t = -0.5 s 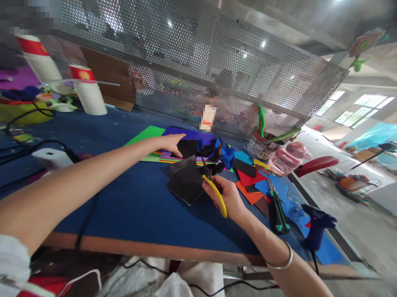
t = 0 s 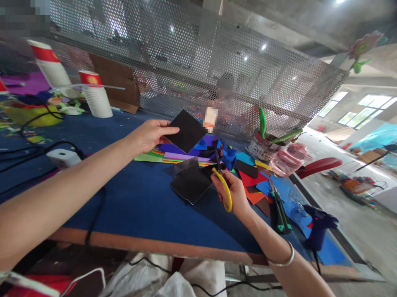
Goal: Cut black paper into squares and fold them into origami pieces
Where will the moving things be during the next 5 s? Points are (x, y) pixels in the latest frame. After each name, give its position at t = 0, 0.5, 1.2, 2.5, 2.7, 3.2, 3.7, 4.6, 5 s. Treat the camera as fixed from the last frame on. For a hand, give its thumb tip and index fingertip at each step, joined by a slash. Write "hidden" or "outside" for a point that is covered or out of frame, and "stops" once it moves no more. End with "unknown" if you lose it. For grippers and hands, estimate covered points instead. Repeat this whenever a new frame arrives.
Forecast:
yellow-handled scissors: (221, 179) (214, 192) (223, 180) (214, 178) stops
black paper square: (185, 131) (182, 198) (196, 169) (194, 157) (196, 157) (198, 156) (199, 156) (202, 156) (203, 157)
left hand: (182, 131)/(181, 134) (193, 190)/(194, 184) (205, 182)/(200, 173) (201, 166)/(192, 160) stops
right hand: (210, 175)/(213, 182) (198, 194)/(209, 197) (206, 176)/(213, 181) (204, 184)/(214, 176) stops

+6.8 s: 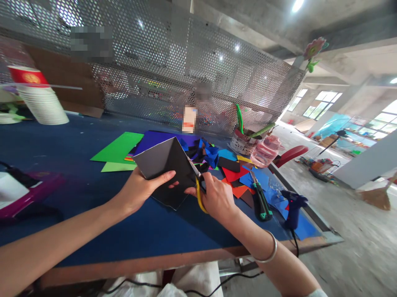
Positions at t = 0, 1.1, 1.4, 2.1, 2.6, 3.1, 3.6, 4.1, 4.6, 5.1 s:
black paper square: (166, 163) (169, 168) (169, 168) (169, 168) (169, 168) (169, 169) (170, 169) (170, 169) (170, 171) (165, 196)
left hand: (182, 173)/(172, 165) (183, 179)/(175, 174) (183, 179)/(175, 173) (184, 179)/(175, 176) (184, 180)/(176, 176) (185, 179)/(176, 174) (185, 180)/(177, 176) (186, 181)/(178, 175) (186, 182)/(179, 173) (178, 182)/(181, 171)
right hand: (185, 189)/(201, 184) (187, 186)/(202, 180) (190, 184)/(203, 181) (185, 187)/(203, 181) (188, 183)/(203, 182) (186, 185)/(203, 183) (189, 184)/(203, 182) (189, 184)/(204, 183) (186, 180)/(199, 182) (184, 191)/(192, 179)

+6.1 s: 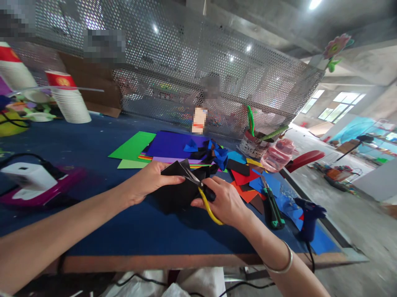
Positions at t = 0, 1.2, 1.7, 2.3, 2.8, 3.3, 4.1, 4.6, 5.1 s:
right hand: (187, 201)/(200, 190) (184, 207)/(200, 191) (185, 206)/(201, 191) (185, 205)/(204, 193) (184, 208)/(206, 193) (185, 204)/(206, 194) (182, 209)/(203, 192) stops

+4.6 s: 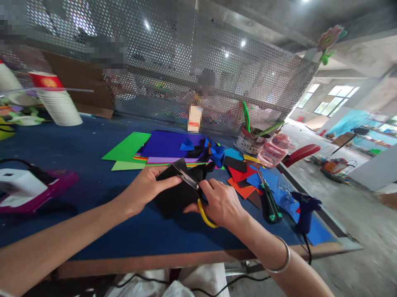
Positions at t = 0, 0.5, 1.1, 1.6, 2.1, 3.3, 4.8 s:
yellow-handled scissors: (200, 194) (200, 194) (200, 195) (200, 195) (200, 196) (199, 203) (198, 203)
left hand: (188, 182)/(185, 181) (188, 180)/(185, 181) (188, 180)/(187, 178) (186, 170)/(185, 175) (183, 173)/(185, 176) (187, 179)/(189, 183) (189, 180)/(189, 183)
right hand: (179, 208)/(202, 192) (180, 207)/(203, 194) (180, 209)/(202, 195) (182, 208)/(203, 196) (178, 218)/(202, 196) (172, 222)/(199, 200) (171, 234)/(199, 200)

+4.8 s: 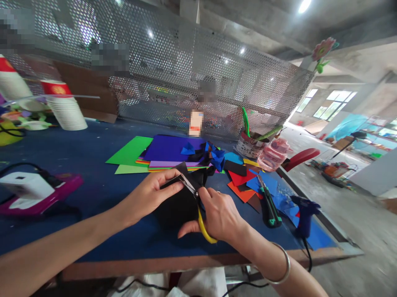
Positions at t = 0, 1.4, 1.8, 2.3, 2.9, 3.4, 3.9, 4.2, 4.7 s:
yellow-handled scissors: (199, 206) (200, 209) (199, 209) (200, 209) (201, 210) (200, 210) (207, 196) (213, 187) (210, 185)
black paper square: (177, 200) (176, 201) (176, 201) (176, 202) (175, 202) (175, 203) (174, 193) stops
left hand: (191, 184)/(190, 186) (191, 184)/(192, 185) (190, 181)/(189, 188) (191, 185)/(194, 189) (192, 185)/(196, 187) (192, 187)/(199, 189) (189, 175)/(190, 178) (182, 170)/(183, 170) (183, 173)/(183, 174)
right hand: (172, 237)/(200, 203) (173, 230)/(201, 208) (172, 230)/(200, 206) (171, 237)/(200, 205) (174, 230)/(201, 207) (171, 237)/(200, 205) (189, 196)/(205, 197) (207, 187)/(213, 184) (210, 186)/(210, 182)

